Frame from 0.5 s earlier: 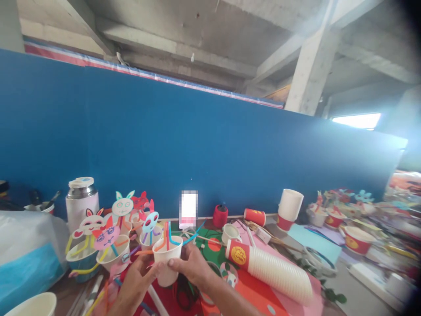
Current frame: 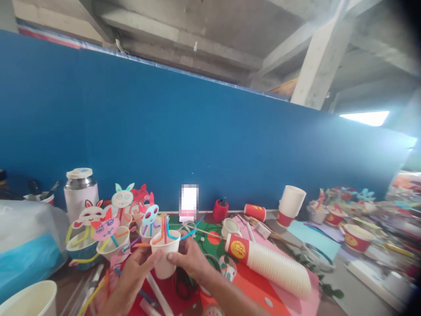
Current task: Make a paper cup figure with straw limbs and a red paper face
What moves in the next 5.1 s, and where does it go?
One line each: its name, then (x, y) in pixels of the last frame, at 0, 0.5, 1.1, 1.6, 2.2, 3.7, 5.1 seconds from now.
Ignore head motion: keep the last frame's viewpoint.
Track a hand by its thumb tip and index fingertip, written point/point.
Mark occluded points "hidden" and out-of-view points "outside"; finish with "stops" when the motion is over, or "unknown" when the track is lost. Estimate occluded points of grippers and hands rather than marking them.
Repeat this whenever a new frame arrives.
white paper cup with orange and blue straws: (165, 255) (170, 247) (167, 251) (185, 228) (181, 234) (184, 232) (195, 221)
black-handled scissors: (185, 284) (185, 284) (185, 284) (185, 284) (185, 284) (185, 284) (179, 298)
left hand: (167, 254)/(161, 250) (163, 249)/(165, 240) (170, 256)/(168, 241) (155, 245)/(156, 252) (167, 254)/(159, 257) (161, 247)/(158, 254) (178, 309)/(184, 287)
right hand: (170, 259)/(166, 237) (176, 244)/(172, 235) (171, 252)/(168, 239) (190, 227)/(188, 215) (184, 234)/(184, 224) (189, 229)/(185, 223) (199, 219)/(197, 214)

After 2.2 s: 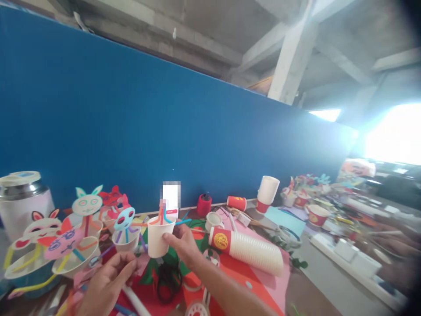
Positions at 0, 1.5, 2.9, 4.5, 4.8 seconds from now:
white paper cup with orange and blue straws: (159, 237) (163, 234) (175, 221) (135, 274) (131, 280)
black-handled scissors: (167, 278) (167, 278) (158, 305) outside outside
left hand: (142, 262)/(134, 266) (135, 256)/(132, 263) outside/(164, 291) (101, 238)/(112, 233) (125, 250)/(129, 247)
right hand: (163, 236)/(163, 226) (168, 230)/(165, 224) (179, 219)/(177, 213) (141, 278)/(144, 252) (134, 284)/(138, 257)

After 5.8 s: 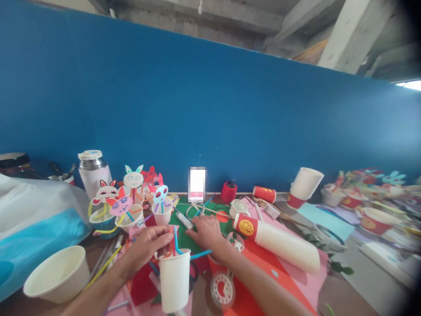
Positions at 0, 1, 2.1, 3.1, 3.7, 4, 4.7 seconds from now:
white paper cup with orange and blue straws: (174, 279) (177, 272) (179, 276) (176, 227) (179, 228) (181, 229) (174, 218)
white glue stick: (184, 220) (199, 207) (184, 246) (210, 207) (210, 205) (210, 205) (216, 205)
left hand: (176, 233)/(173, 244) (175, 229)/(172, 237) (175, 237)/(171, 247) (170, 220)/(174, 213) (177, 219)/(178, 218) (177, 221)/(180, 215) (160, 201)/(159, 205)
right hand: (188, 231)/(191, 227) (208, 195)/(204, 202) (173, 254)/(186, 251) (211, 193)/(210, 203) stops

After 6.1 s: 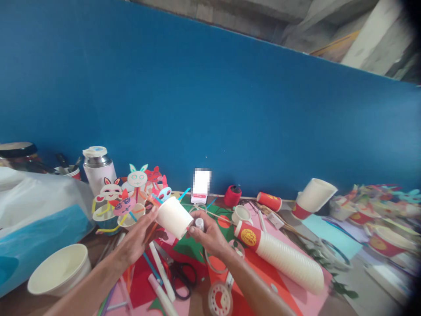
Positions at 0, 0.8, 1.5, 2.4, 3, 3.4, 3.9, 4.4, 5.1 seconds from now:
white paper cup with orange and blue straws: (174, 218) (177, 220) (177, 218) (179, 230) (193, 220) (188, 225) stops
white glue stick: (199, 226) (200, 226) (204, 224) (217, 219) (207, 222) (200, 230) (197, 248) (183, 243) (172, 249)
left hand: (161, 209)/(166, 212) (165, 213)/(171, 212) (165, 212)/(167, 213) (180, 239)/(179, 210) (162, 212)/(167, 208) (161, 215)/(167, 214) (182, 251)/(184, 270) (181, 257)/(180, 253) (168, 243)/(170, 242)
right hand: (189, 230)/(189, 222) (188, 231)/(190, 223) (193, 231)/(191, 219) (202, 225)/(202, 220) (200, 223)/(200, 225) (197, 233)/(194, 228) (198, 216)/(193, 241) (180, 243)/(184, 241) (177, 250)/(176, 263)

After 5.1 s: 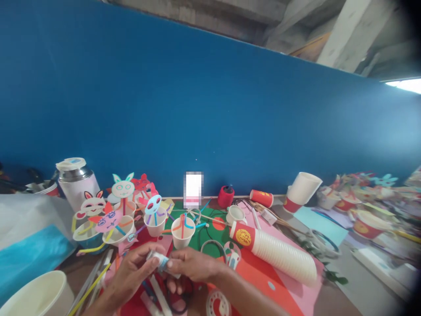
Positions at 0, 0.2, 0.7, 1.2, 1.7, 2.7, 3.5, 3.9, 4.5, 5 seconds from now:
white glue stick: (163, 262) (161, 263) (162, 260) (162, 258) (165, 260) (166, 258) (165, 266) (165, 262) (151, 267) (154, 266)
left hand: (159, 257)/(161, 255) (156, 256)/(160, 255) (161, 260)/(162, 257) (162, 257)/(164, 253) (161, 258)/(163, 254) (163, 256)/(167, 251) (162, 255)/(164, 246) outside outside outside
right hand: (168, 265)/(169, 277) (160, 275)/(164, 277) (161, 263)/(167, 275) (161, 266)/(166, 272) (161, 271)/(163, 266) (164, 269)/(161, 257) (162, 276)/(159, 260) (163, 272)/(160, 262) (148, 281)/(151, 270) (153, 279)/(155, 268)

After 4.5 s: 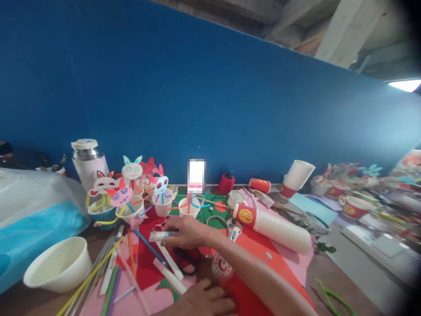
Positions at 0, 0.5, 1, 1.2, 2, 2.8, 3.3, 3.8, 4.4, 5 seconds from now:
white glue stick: (163, 235) (165, 234) (165, 238) (168, 241) (191, 227) (190, 228) (192, 229) (189, 228) (188, 232) (192, 232)
left hand: outside/(236, 315) outside/(229, 303) (229, 314)/(230, 295) (231, 315)/(232, 297) (205, 270)/(201, 286) (182, 228)/(182, 222) (184, 232)/(184, 223) (184, 230)/(183, 225) (179, 225)/(183, 222) (181, 228)/(183, 229)
right hand: (162, 245)/(163, 238) (166, 243)/(166, 236) (167, 249)/(166, 241) (171, 251)/(170, 243) (195, 234)/(191, 225) (193, 235)/(191, 224) (194, 232)/(192, 230) (194, 234)/(193, 223) (194, 233)/(192, 229) (196, 231)/(194, 234)

